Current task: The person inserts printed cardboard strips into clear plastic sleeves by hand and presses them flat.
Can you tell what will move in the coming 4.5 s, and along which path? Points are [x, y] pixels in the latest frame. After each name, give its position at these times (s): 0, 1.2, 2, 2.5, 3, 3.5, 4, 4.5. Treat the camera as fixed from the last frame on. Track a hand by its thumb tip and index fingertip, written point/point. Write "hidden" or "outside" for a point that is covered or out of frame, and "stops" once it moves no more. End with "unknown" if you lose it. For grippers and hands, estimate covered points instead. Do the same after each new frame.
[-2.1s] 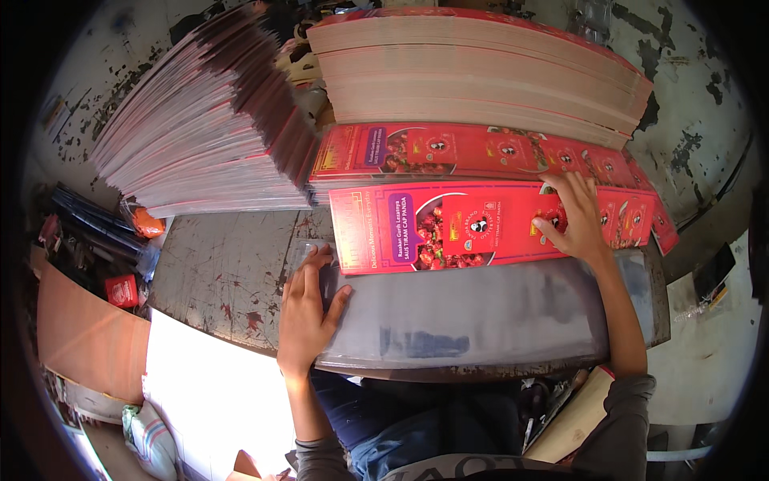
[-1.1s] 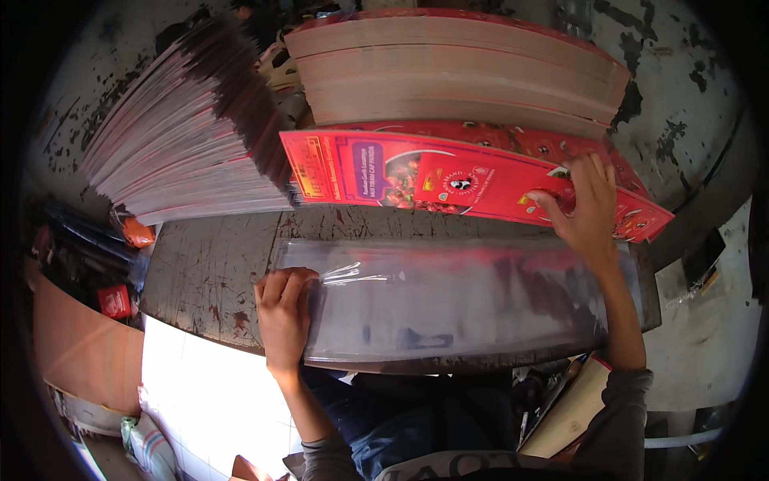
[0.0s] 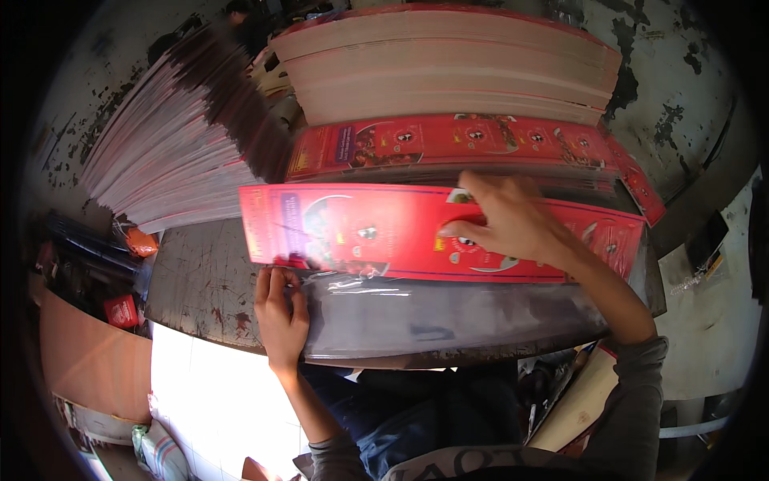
red printed cardboard strip: [433, 233] [455, 234] [452, 229] [443, 231] [463, 238] [462, 241] [463, 268] [461, 270]
clear plastic sleeve: [451, 313] [440, 308] [442, 307] [437, 305] [438, 307] [436, 309] [450, 303] [460, 298]
left hand: [290, 294]/[291, 285] [282, 276]/[270, 255] [282, 274]/[270, 255] [282, 275]/[269, 256] [282, 280]/[270, 261] [282, 282]/[274, 262] [280, 277]/[276, 260] [311, 280]/[290, 252]
right hand: [446, 230]/[470, 200] [497, 228]/[515, 206] [492, 223]/[503, 198] [486, 222]/[502, 199] [508, 232]/[522, 205] [509, 233]/[519, 205] [495, 257]/[503, 231] [582, 258]/[592, 213]

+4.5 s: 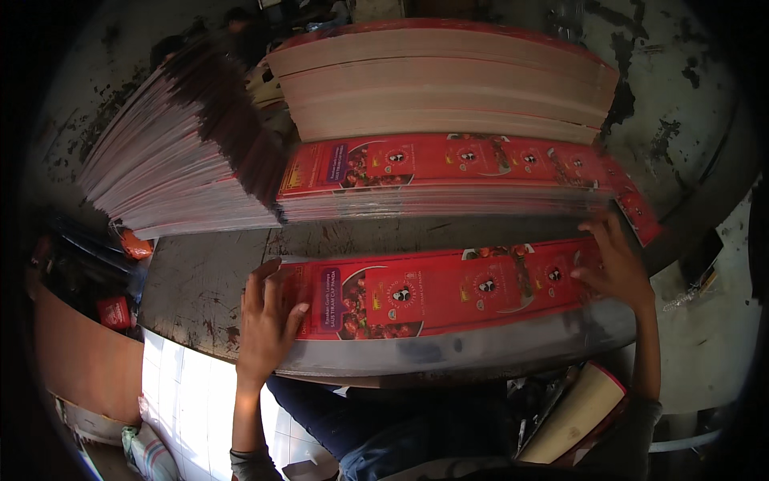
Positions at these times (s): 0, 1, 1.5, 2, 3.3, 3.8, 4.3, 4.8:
red printed cardboard strip: [447, 291] [443, 297] [445, 321] [445, 321] [448, 325] stops
left hand: [299, 297]/[278, 269] [308, 298]/[297, 269] [316, 303]/[299, 278] [307, 302]/[293, 288] [312, 311]/[293, 298] [314, 316]/[294, 306] [308, 303]/[291, 299] [308, 298]/[294, 294]
right hand: [572, 279]/[583, 233] [581, 271]/[596, 236] [580, 275]/[601, 246] [582, 275]/[602, 252] [581, 282]/[607, 261] [580, 283]/[611, 268] [575, 281]/[607, 265] [578, 276]/[607, 263]

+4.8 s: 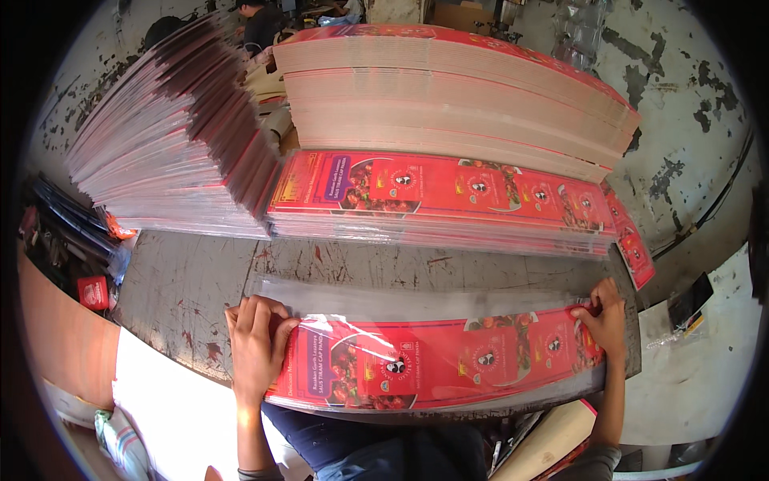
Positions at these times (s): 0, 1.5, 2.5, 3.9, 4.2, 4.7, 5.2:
left hand: [294, 322]/[280, 318] [284, 315]/[280, 313] [277, 324]/[274, 318] [287, 328]/[283, 318] [287, 328]/[281, 319] [285, 329]/[272, 320] [292, 331]/[272, 325]
right hand: [569, 314]/[599, 304] [570, 306]/[592, 303] [579, 302]/[599, 301] [575, 306]/[592, 306] [576, 308]/[594, 306] [579, 306]/[598, 306] [585, 303]/[604, 302]

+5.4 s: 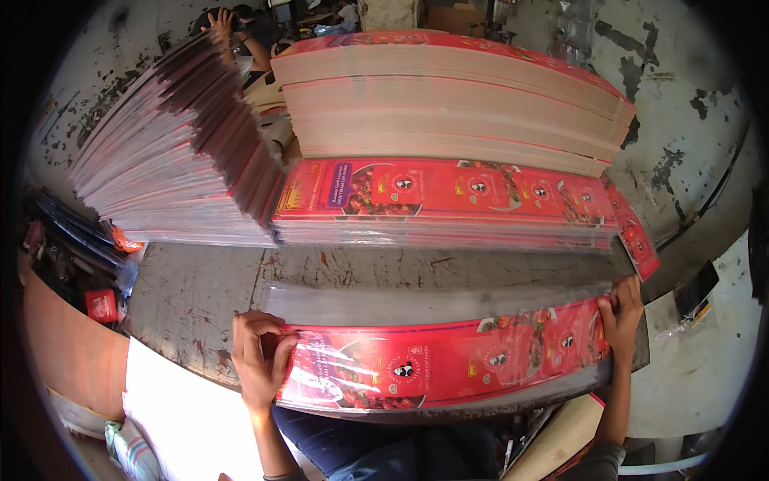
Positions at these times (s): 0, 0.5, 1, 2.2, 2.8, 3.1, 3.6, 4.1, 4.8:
red printed cardboard strip: [449, 364] [456, 373] [462, 363] [431, 191] stops
clear plastic sleeve: [449, 366] [456, 375] [462, 364] [431, 192] stops
red printed cardboard strip: [454, 40] [454, 40] [454, 40] [454, 40] [454, 40] [447, 42] [454, 59] [474, 221] [467, 233]
left hand: [298, 337]/[275, 332] [291, 351]/[263, 347] [267, 372]/[209, 340] [343, 262]/[344, 207] [314, 226]/[305, 196] [320, 229]/[316, 201] [322, 228]/[320, 205] [290, 205]/[319, 195] [299, 211]/[325, 194]
right hand: [594, 298]/[613, 296] [609, 310]/[625, 312] [647, 318]/[656, 315] [529, 205]/[530, 187] [478, 63]/[487, 36] [474, 68]/[484, 40] [512, 84]/[501, 56] [538, 233]/[520, 214] [528, 248]/[535, 195]

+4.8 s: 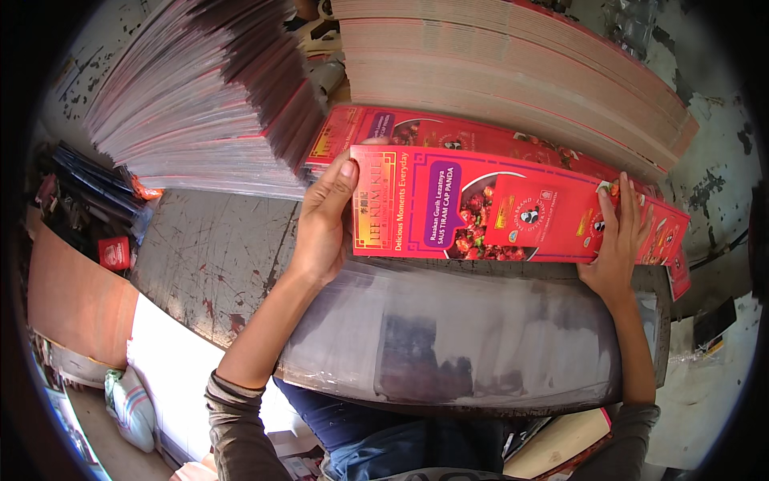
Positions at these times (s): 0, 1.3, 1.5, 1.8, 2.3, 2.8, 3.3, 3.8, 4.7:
red printed cardboard strip: [547, 214] [568, 197] [566, 200] [559, 204] [540, 240] [546, 245] [540, 242] [528, 238] [517, 236]
clear plastic sleeve: [463, 339] [463, 339] [463, 339] [463, 339] [463, 339] [463, 339] [463, 339] [463, 339] [483, 340]
left hand: [348, 159]/[379, 144] [377, 205]/[389, 170] [375, 211]/[393, 181] [342, 184]/[351, 162] [344, 167]/[356, 169] [345, 170]/[354, 186] [341, 171]/[338, 149] [340, 325]/[319, 277] [326, 335]/[327, 333]
right hand: [579, 240]/[602, 187] [587, 236]/[616, 185] [586, 242]/[609, 185] [582, 249]/[604, 189] [561, 258]/[568, 223] [563, 255]/[569, 256] [550, 258]/[566, 231] [540, 285]/[564, 211] [541, 254]/[597, 209]

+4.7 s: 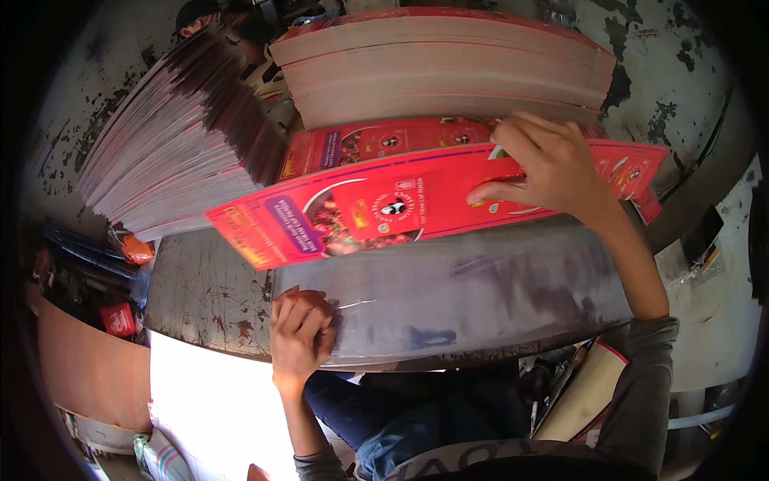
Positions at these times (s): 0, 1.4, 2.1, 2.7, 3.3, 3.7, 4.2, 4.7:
red printed cardboard strip: [447, 192] [458, 231] [459, 235] [458, 237] [462, 236] [464, 238] stops
clear plastic sleeve: [463, 301] [440, 311] [442, 310] [443, 313] stops
left hand: [324, 325]/[323, 320] [290, 295]/[274, 270] [283, 302]/[269, 274] [285, 302]/[276, 280] [284, 302]/[270, 276] [284, 298]/[268, 279] [290, 299]/[271, 278] [290, 299]/[280, 279]
right hand: [474, 202]/[506, 152] [479, 233]/[501, 194] [480, 238]/[503, 202] [484, 241]/[505, 205] [484, 239]/[503, 204] [484, 241]/[502, 205] [488, 244]/[503, 208] [491, 245]/[501, 207]

